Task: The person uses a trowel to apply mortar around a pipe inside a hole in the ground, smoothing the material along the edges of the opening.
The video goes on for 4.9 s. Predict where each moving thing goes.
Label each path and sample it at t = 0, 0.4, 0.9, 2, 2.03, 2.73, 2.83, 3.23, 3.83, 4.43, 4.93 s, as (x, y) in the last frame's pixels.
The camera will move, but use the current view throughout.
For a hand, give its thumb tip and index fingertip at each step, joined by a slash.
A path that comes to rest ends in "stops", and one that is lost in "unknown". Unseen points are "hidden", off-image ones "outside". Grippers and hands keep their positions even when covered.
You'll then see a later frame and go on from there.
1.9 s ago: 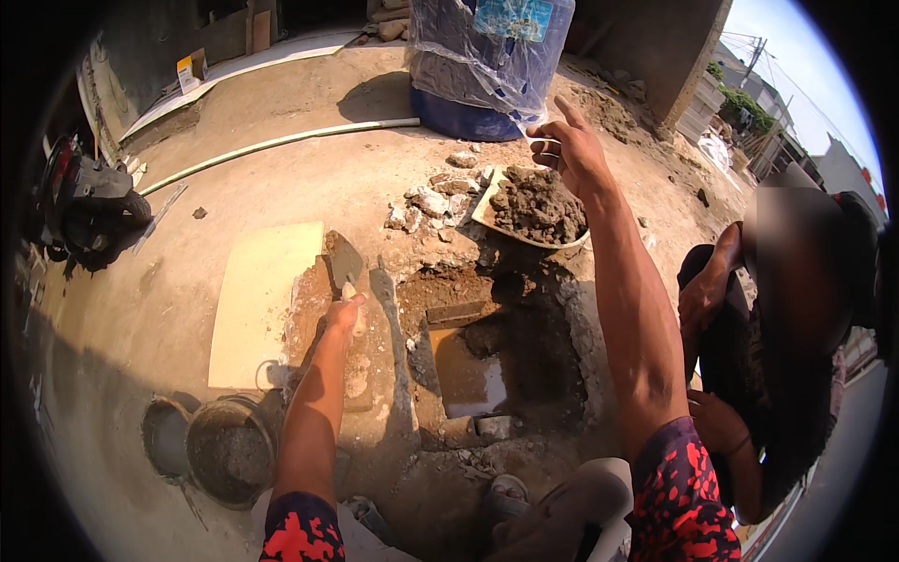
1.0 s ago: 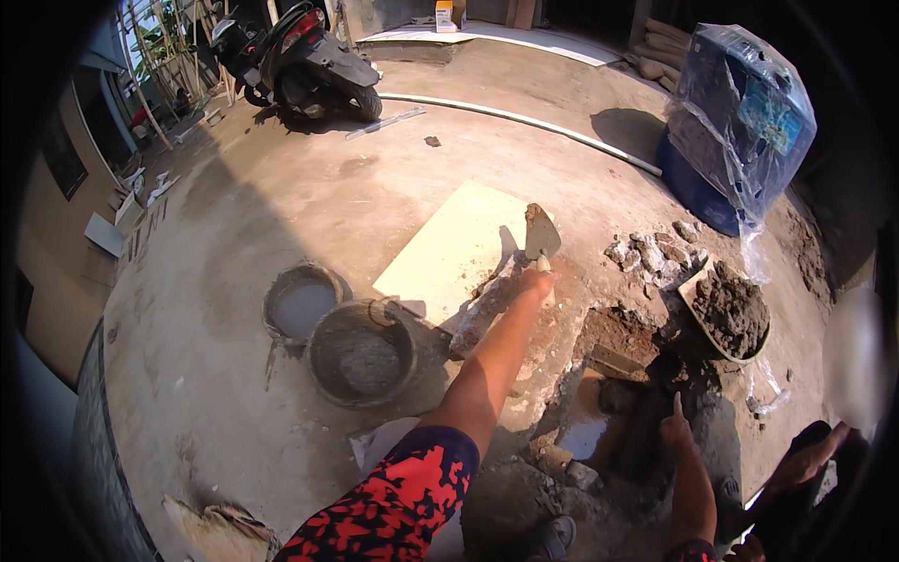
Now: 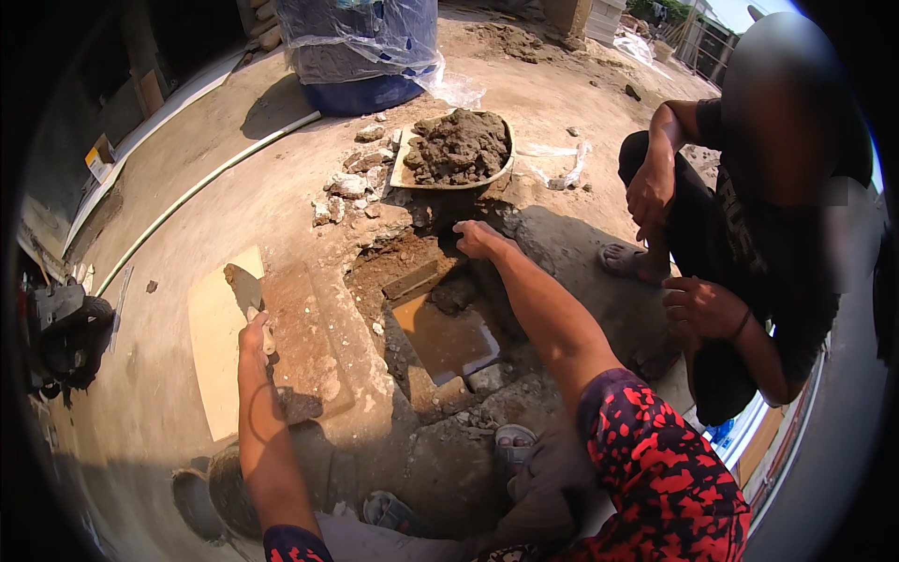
metal trowel with wooden handle: (250, 299) (267, 315) (269, 349) (277, 337) (275, 339) stops
left hand: (266, 312)/(267, 316) (267, 336)/(268, 341) (286, 384)/(273, 386) (306, 354)/(299, 330) (309, 359)/(302, 332) (317, 373)/(306, 345) (310, 377)/(299, 351) (311, 369)/(304, 354) (316, 379)/(302, 342) stops
right hand: (461, 244)/(456, 230) (439, 253)/(433, 241) (439, 247)/(434, 236) (457, 241)/(449, 230) (457, 240)/(450, 230) (465, 252)/(454, 240) (459, 252)/(451, 240) (472, 248)/(466, 237) (470, 247)/(464, 237) (466, 245)/(456, 234) (460, 251)/(456, 239)

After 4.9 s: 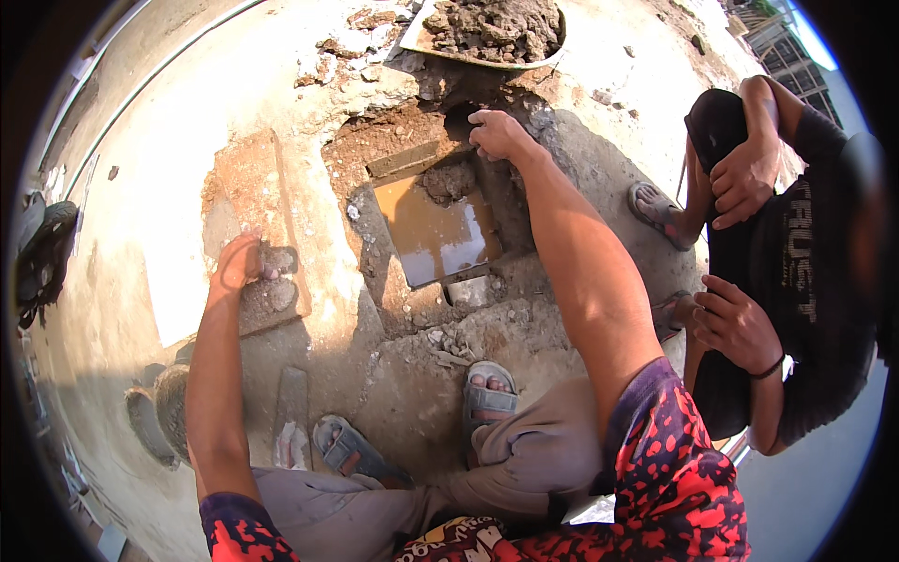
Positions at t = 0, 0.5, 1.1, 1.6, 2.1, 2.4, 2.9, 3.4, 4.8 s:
metal trowel with wooden handle: (222, 232) (223, 229) (238, 197) (252, 168) (275, 149) (306, 129) (330, 123) (337, 115) (439, 64)
left hand: (270, 273)/(254, 228) (262, 254)/(245, 226) (249, 217)/(246, 231) (278, 174)/(297, 184) (293, 168)/(304, 185) (295, 189)/(289, 201) (276, 252)/(277, 233) (130, 164)/(105, 163) (469, 225)/(456, 215)
right hand: (474, 138)/(471, 123) (466, 134)/(455, 121) (349, 162)/(341, 145) (288, 233)/(292, 210) (292, 192)/(306, 188) (330, 178)/(341, 165) (360, 174)/(362, 147) (359, 164)/(372, 147) (436, 104)/(447, 104)

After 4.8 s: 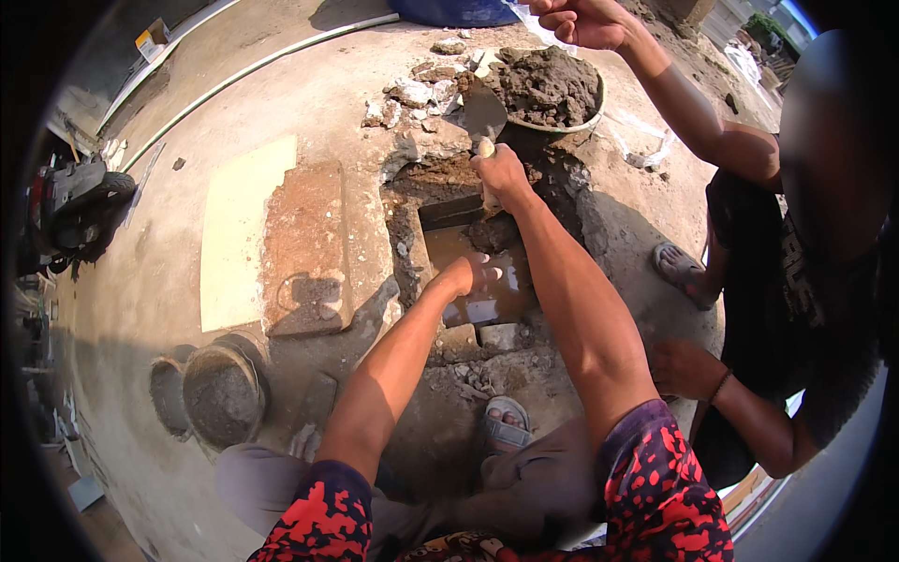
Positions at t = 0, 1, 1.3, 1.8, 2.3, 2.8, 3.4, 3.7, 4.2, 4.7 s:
metal trowel with wooden handle: (485, 126) (458, 155) (455, 154) (439, 139) (458, 142) (468, 146) (449, 150) (460, 155) (458, 163) (483, 151)
left hand: (499, 274)/(489, 264) (327, 286)/(318, 266) (330, 287)/(321, 267) (326, 286)/(318, 267) (485, 63)/(485, 36) outside (661, 19)/outside (682, 77)/(673, 39) (678, 92)/(671, 56) (648, 103)/(641, 74)
right hand: (479, 163)/(490, 163) (457, 191)/(468, 182) (452, 192)/(465, 185) (435, 179)/(446, 174) (443, 176)/(457, 172) (452, 180)/(463, 181) (441, 183)/(455, 180) (446, 185)/(451, 180) (441, 184)/(447, 180) (469, 178)/(481, 179)

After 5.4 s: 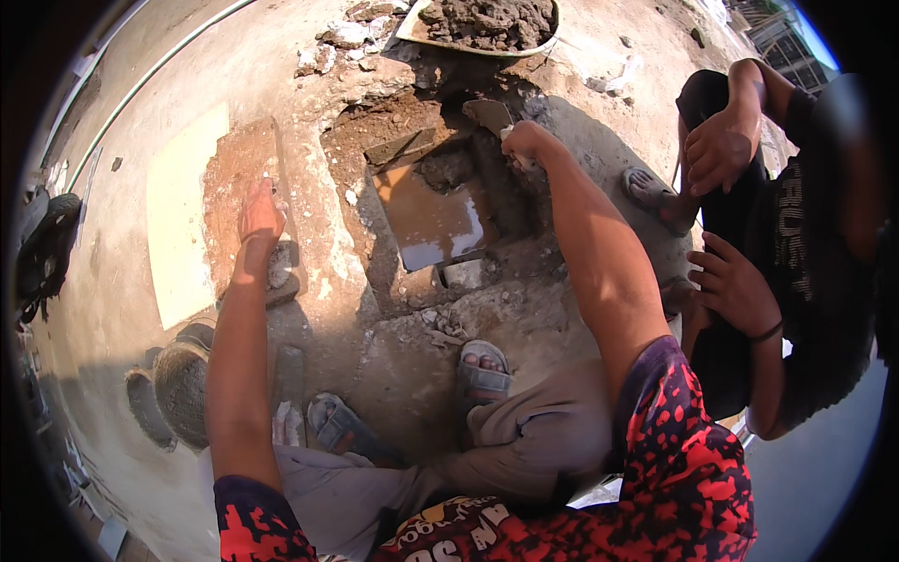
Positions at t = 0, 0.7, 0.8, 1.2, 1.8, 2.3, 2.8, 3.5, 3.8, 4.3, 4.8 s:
metal trowel with wooden handle: (497, 122) (452, 149) (460, 153) (445, 151) stops
left hand: (277, 206)/(272, 184) (272, 235)/(254, 202) (284, 231)/(265, 198) stops
right hand: (502, 150)/(508, 155) (477, 166)/(473, 166) (478, 167)/(482, 169) (463, 164)/(465, 164) (462, 170)/(459, 165) (463, 170)/(459, 168) (466, 168)/(468, 167) (461, 171)/(467, 173) (464, 160)/(470, 171) (470, 162)/(469, 167) (475, 160)/(472, 167)

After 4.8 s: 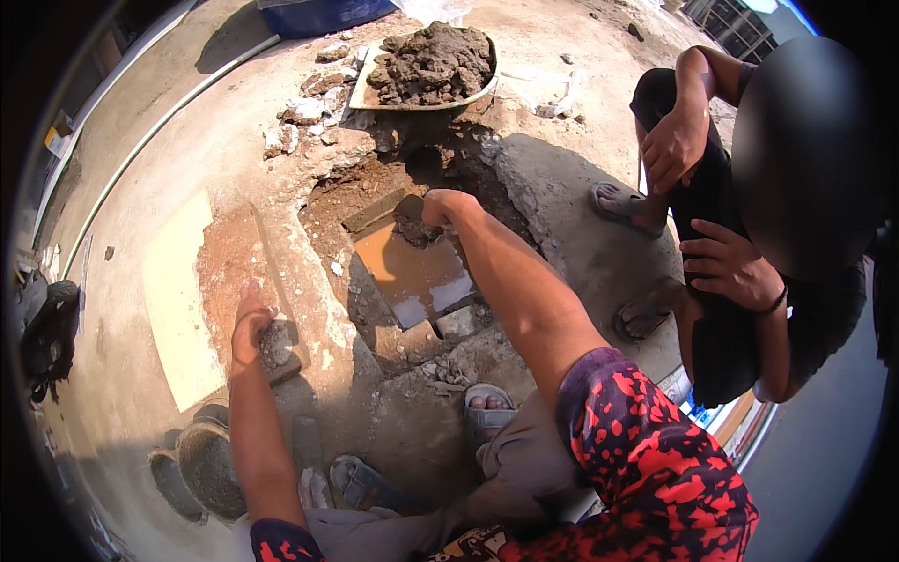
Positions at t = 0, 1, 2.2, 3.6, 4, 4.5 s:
metal trowel with wooden handle: (414, 211) (412, 211) (425, 210) (595, 89) (515, 78) (502, 73)
right hand: (442, 216)/(441, 222) (435, 220)/(433, 229) (447, 221)/(450, 225) (575, 75)/(565, 77) (485, 68)/(479, 73) (476, 64)/(470, 69)

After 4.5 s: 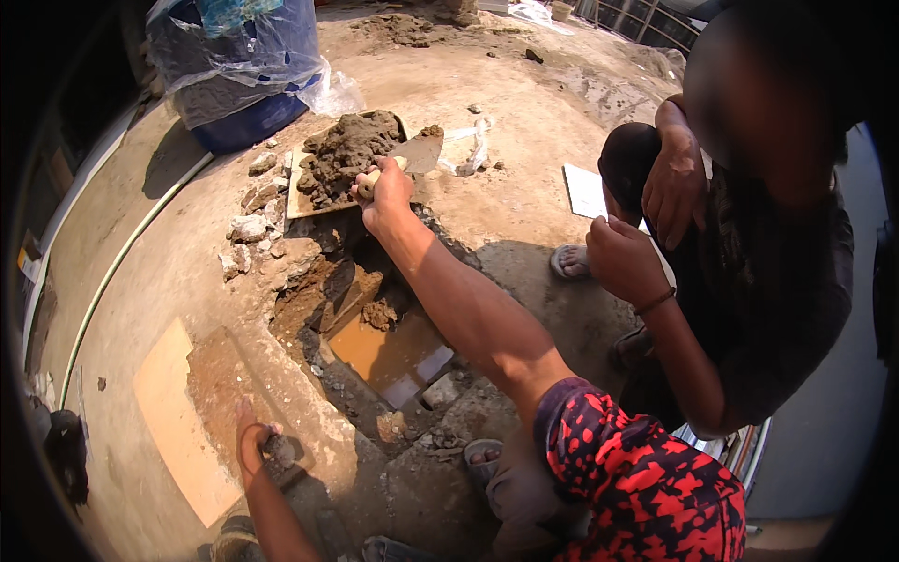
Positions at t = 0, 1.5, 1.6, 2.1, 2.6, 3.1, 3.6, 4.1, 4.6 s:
metal trowel with wooden handle: (407, 159) (417, 168) (415, 167) (411, 168) (402, 172) (400, 171) (390, 172) (367, 153) (339, 233)
right hand: (383, 158)/(379, 165) (382, 161)/(376, 170) (380, 161)/(374, 170) (373, 162)/(366, 173) (369, 170)/(364, 178) (363, 170)/(359, 179) (359, 172)/(355, 180) (339, 174)/(340, 180) (368, 281)/(368, 259)

